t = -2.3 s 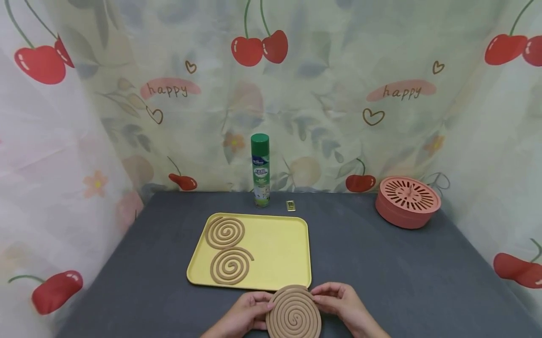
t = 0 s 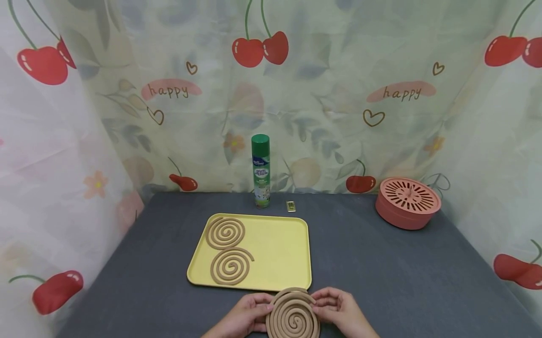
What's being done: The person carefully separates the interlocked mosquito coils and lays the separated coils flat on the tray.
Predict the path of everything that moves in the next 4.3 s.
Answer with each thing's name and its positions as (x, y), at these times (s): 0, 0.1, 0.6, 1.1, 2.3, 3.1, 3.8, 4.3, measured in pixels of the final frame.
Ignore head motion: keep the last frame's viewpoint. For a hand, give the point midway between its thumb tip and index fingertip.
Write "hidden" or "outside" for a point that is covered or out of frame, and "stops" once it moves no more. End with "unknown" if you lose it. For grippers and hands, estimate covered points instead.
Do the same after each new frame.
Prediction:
brown spiral mosquito coil: (292, 316) (292, 316) (292, 317) (291, 317) (291, 313) (276, 274) (265, 241) (259, 234)
left hand: (279, 301) (279, 301) (279, 302) (279, 302) (279, 299) (263, 257) (252, 228) (248, 223)

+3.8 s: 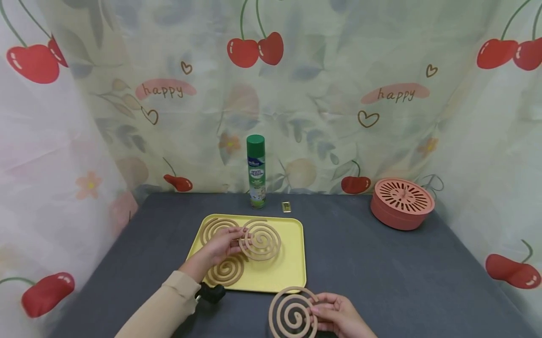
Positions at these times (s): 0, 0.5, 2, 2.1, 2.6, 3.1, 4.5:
left hand: (247, 228) (243, 224) (241, 221) (241, 221) (241, 222) (239, 222) (236, 218)

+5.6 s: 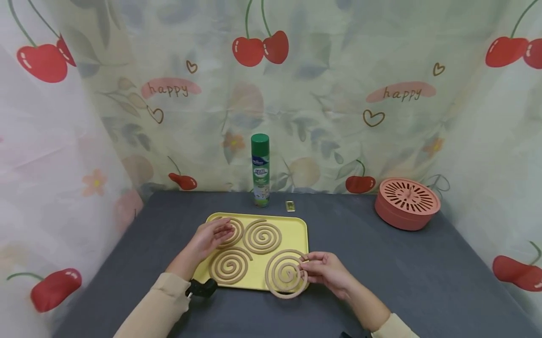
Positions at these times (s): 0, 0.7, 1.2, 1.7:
left hand: (231, 217) (225, 219) (224, 220) (219, 223)

